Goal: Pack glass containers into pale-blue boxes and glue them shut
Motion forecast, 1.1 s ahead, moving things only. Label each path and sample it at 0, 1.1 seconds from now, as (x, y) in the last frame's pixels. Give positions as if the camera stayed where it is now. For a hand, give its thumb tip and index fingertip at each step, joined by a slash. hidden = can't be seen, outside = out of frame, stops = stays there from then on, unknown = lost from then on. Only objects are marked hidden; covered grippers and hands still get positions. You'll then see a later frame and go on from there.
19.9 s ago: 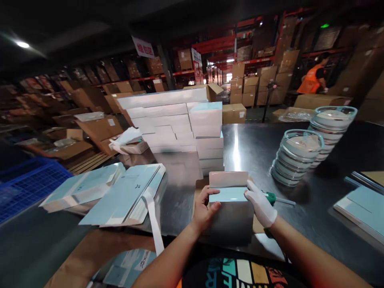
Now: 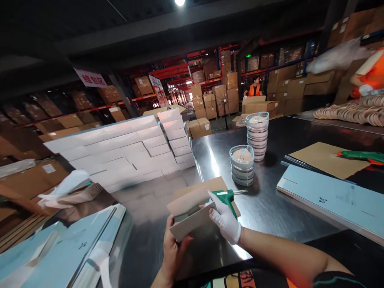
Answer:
left hand: (188, 233)/(179, 219) (184, 216)/(177, 207)

